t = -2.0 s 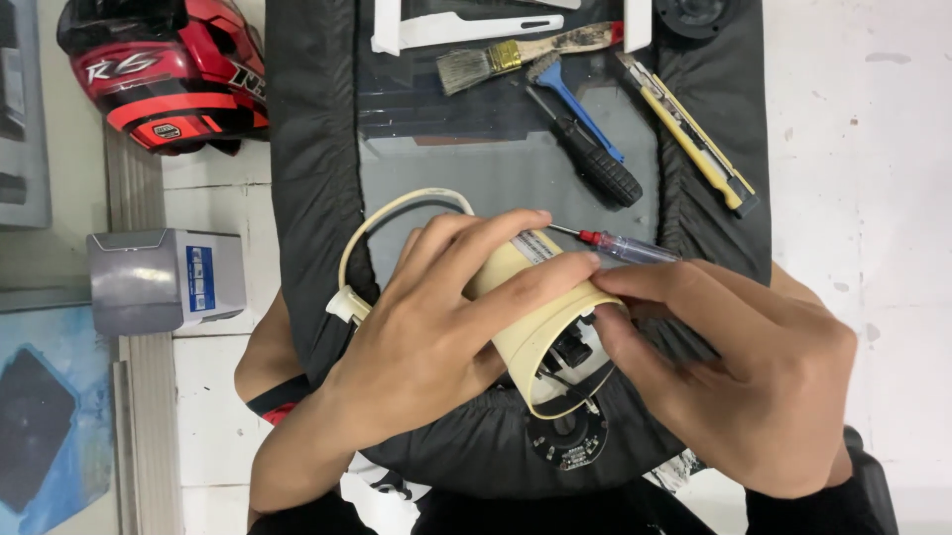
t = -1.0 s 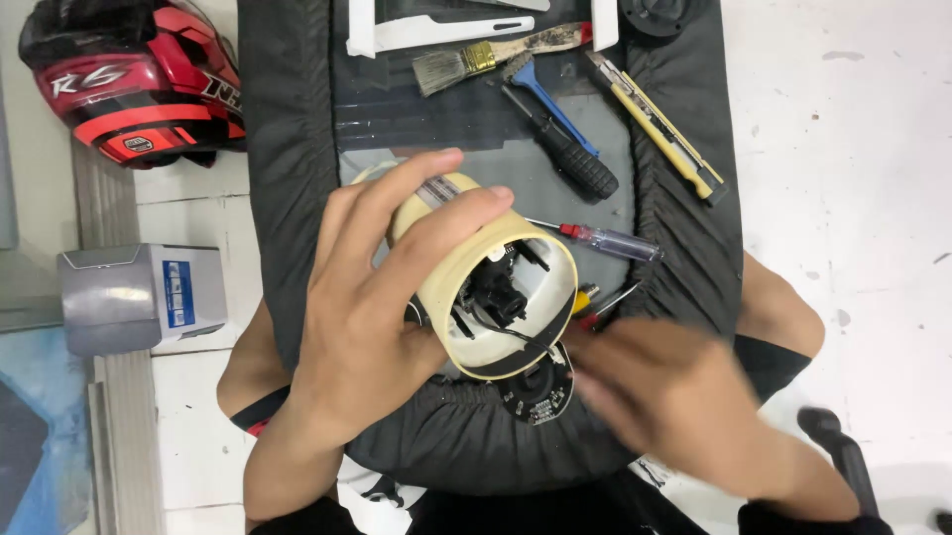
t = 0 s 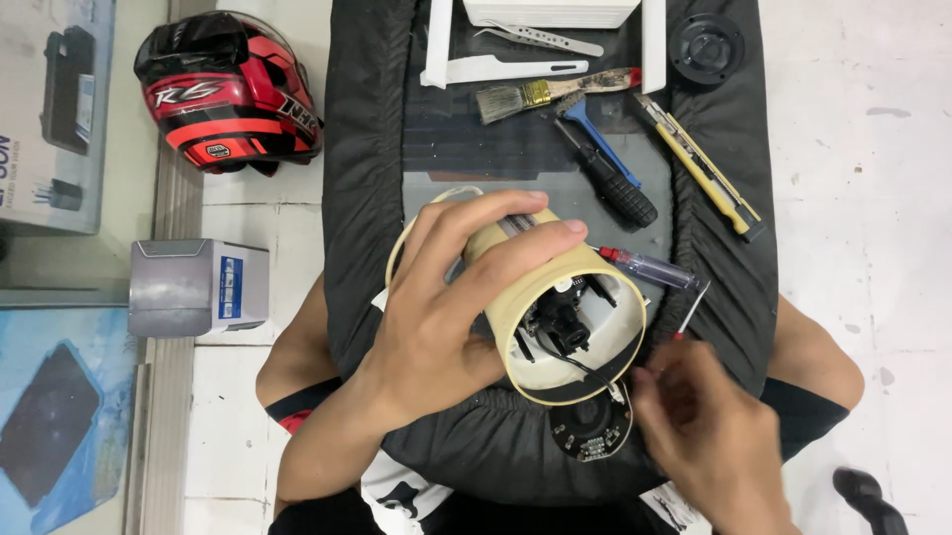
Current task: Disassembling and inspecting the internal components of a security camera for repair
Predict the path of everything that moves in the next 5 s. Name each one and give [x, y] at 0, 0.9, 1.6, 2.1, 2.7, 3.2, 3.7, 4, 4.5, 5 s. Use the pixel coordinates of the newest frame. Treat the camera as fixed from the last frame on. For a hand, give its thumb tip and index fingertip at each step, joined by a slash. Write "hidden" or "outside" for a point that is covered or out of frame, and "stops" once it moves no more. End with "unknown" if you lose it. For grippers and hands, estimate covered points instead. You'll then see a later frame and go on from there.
cream cylindrical security camera: [553, 308] [571, 324] [572, 319] [577, 321] [583, 326] [580, 330] [575, 330] [571, 329] [582, 328] [584, 321]
screwdriver with clear handle and red collar: [678, 339] [803, 475] [712, 426] [789, 525] [722, 440] [718, 431] [720, 426] [719, 421] [730, 423] [778, 464]
left hand: [557, 296]/[573, 234] [552, 344]/[546, 258] [579, 332]/[549, 271] [574, 357]/[607, 363] [572, 366]/[613, 377] [559, 369]/[606, 383] [550, 356]/[595, 387] [551, 354]/[587, 382] [573, 357]/[572, 311] [541, 326]/[557, 297]
right hand: [640, 384]/[655, 375] [815, 477]/[818, 442] [738, 457]/[751, 408] [738, 474]/[745, 437] [746, 485]/[766, 427] [753, 474]/[761, 410] [750, 466]/[759, 387] [750, 455]/[754, 384] [777, 456]/[781, 392] [773, 494]/[792, 481]

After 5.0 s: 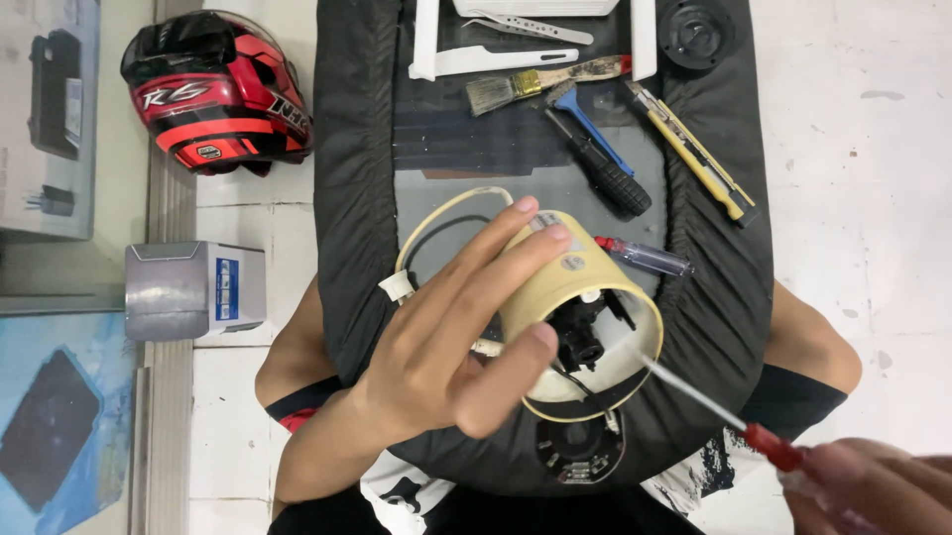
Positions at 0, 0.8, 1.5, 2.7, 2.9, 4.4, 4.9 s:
cream cylindrical security camera: [576, 309] [581, 330] [579, 358] [551, 274] [558, 271] [573, 284] [574, 292]
screwdriver with clear handle and red collar: [775, 449] [675, 409] [715, 446] hidden hidden hidden hidden
left hand: [533, 316]/[549, 286] [525, 315]/[518, 333] [553, 370]/[559, 317] [540, 265]/[537, 264] [550, 259]/[546, 260] [578, 298]/[571, 307] [581, 293]/[575, 311]
right hand: [771, 479]/[790, 465] [741, 431]/[720, 421] [746, 471]/[766, 455] [587, 335]/[632, 280] [585, 315]/[606, 277] [616, 364]/[618, 340] [648, 372]/[637, 344]

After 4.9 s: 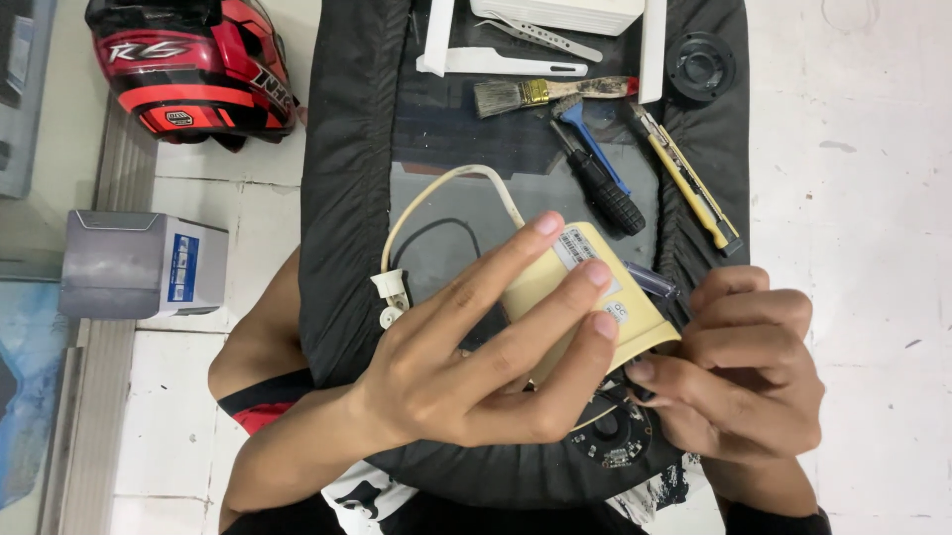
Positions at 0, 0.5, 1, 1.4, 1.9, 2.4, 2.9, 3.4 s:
cream cylindrical security camera: [591, 309] [598, 326] [589, 329] [583, 330] [593, 324] [598, 332] stops
left hand: [606, 313]/[604, 331] [613, 340]/[601, 357] [607, 368]/[571, 259] [577, 356]/[580, 252] [554, 357]/[576, 244] [540, 332]/[543, 315] [543, 309]/[552, 329] [575, 316]/[566, 307]
right hand: [654, 394]/[640, 365] [615, 399]/[632, 394] [667, 470]/[675, 414] [621, 461]/[626, 401] [600, 469]/[623, 366] [624, 436]/[638, 397] [638, 353]/[627, 334] [652, 308]/[629, 290]

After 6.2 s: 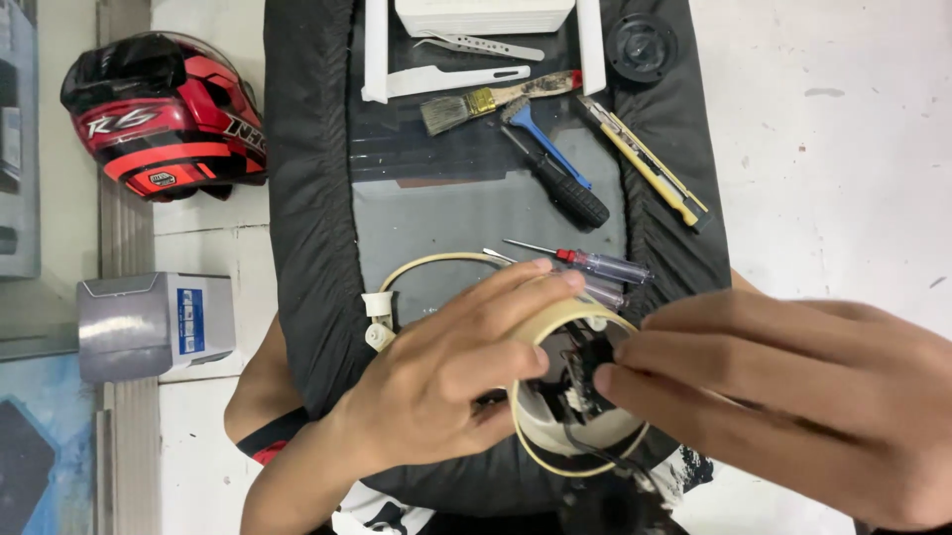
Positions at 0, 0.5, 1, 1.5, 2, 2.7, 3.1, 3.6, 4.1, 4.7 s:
cream cylindrical security camera: [570, 374] [559, 369] [546, 382] [545, 385] [543, 382] [546, 351] [532, 338] [528, 337] [531, 332] [505, 303]
left hand: [536, 370]/[528, 366] [534, 368]/[532, 353] [527, 391]/[522, 351] [533, 391]/[526, 350] [517, 394]/[516, 371] [526, 366]/[515, 387] [528, 357]/[530, 343] [526, 360]/[518, 374] [526, 357]/[504, 282] [500, 316]/[493, 345]

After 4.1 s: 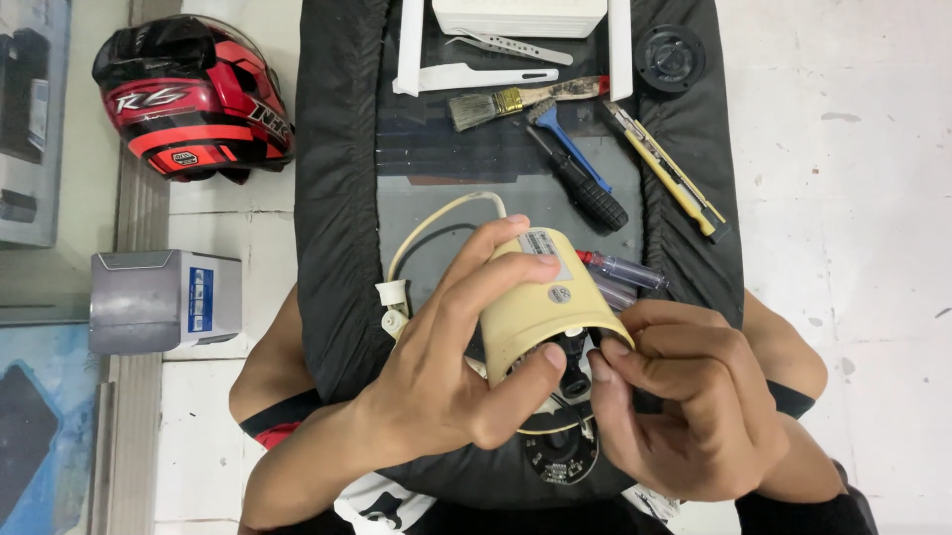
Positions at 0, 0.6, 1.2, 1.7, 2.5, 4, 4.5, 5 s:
cream cylindrical security camera: [550, 321] [529, 290] [519, 287] [520, 288] [536, 296] [558, 322] [570, 343] [565, 341]
left hand: [543, 346]/[530, 269] [523, 302]/[515, 330] [517, 284]/[513, 315] [508, 267]/[524, 255] [542, 318]/[518, 269] [542, 321]/[573, 259] [572, 368]/[596, 292] [565, 370]/[597, 295]
right hand: [600, 347]/[629, 349] [523, 372]/[584, 301] [527, 337]/[561, 284] [531, 340]/[564, 292] [553, 381]/[607, 342] [588, 373]/[600, 322] [554, 398]/[571, 380] [557, 382]/[575, 387]

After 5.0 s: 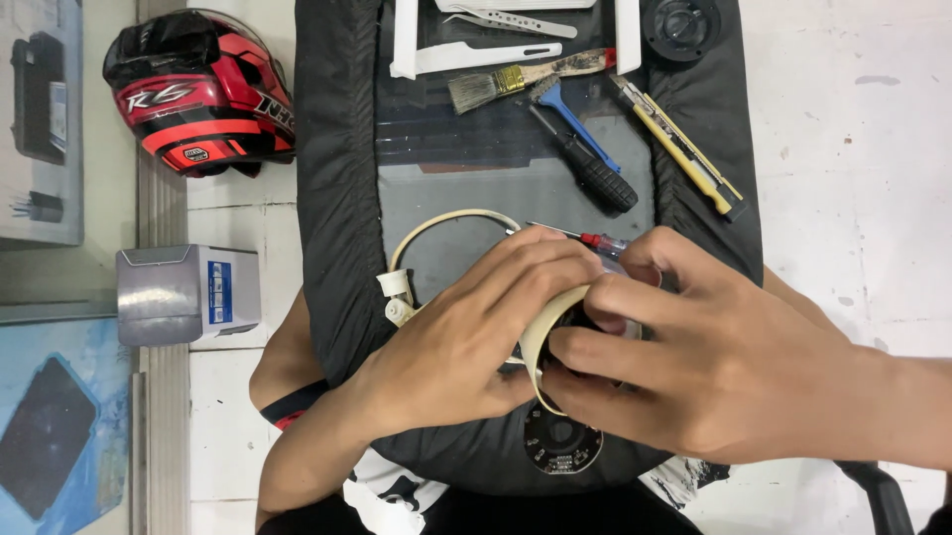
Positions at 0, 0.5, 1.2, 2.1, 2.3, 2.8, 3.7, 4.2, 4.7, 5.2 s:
cream cylindrical security camera: [562, 327] [570, 337] [576, 352] [583, 343] [588, 345] [590, 366] [585, 357] [570, 365] [578, 366] [569, 339]
left hand: [564, 356]/[596, 278] [549, 369]/[600, 288] [582, 350]/[595, 286] [581, 340]/[589, 275] [570, 333]/[602, 278] [588, 373]/[609, 307] [590, 360]/[594, 346] [579, 388]/[573, 365] [576, 408]/[560, 335] [566, 359]/[538, 295]
right hand: [554, 370]/[572, 375] [562, 393]/[581, 386] [643, 381]/[652, 362] [671, 348]/[655, 334] [674, 321]/[662, 336] [655, 401]/[664, 378] [666, 425]/[638, 397] [638, 422]/[635, 400] [642, 415]/[651, 377] [651, 390]/[648, 325]

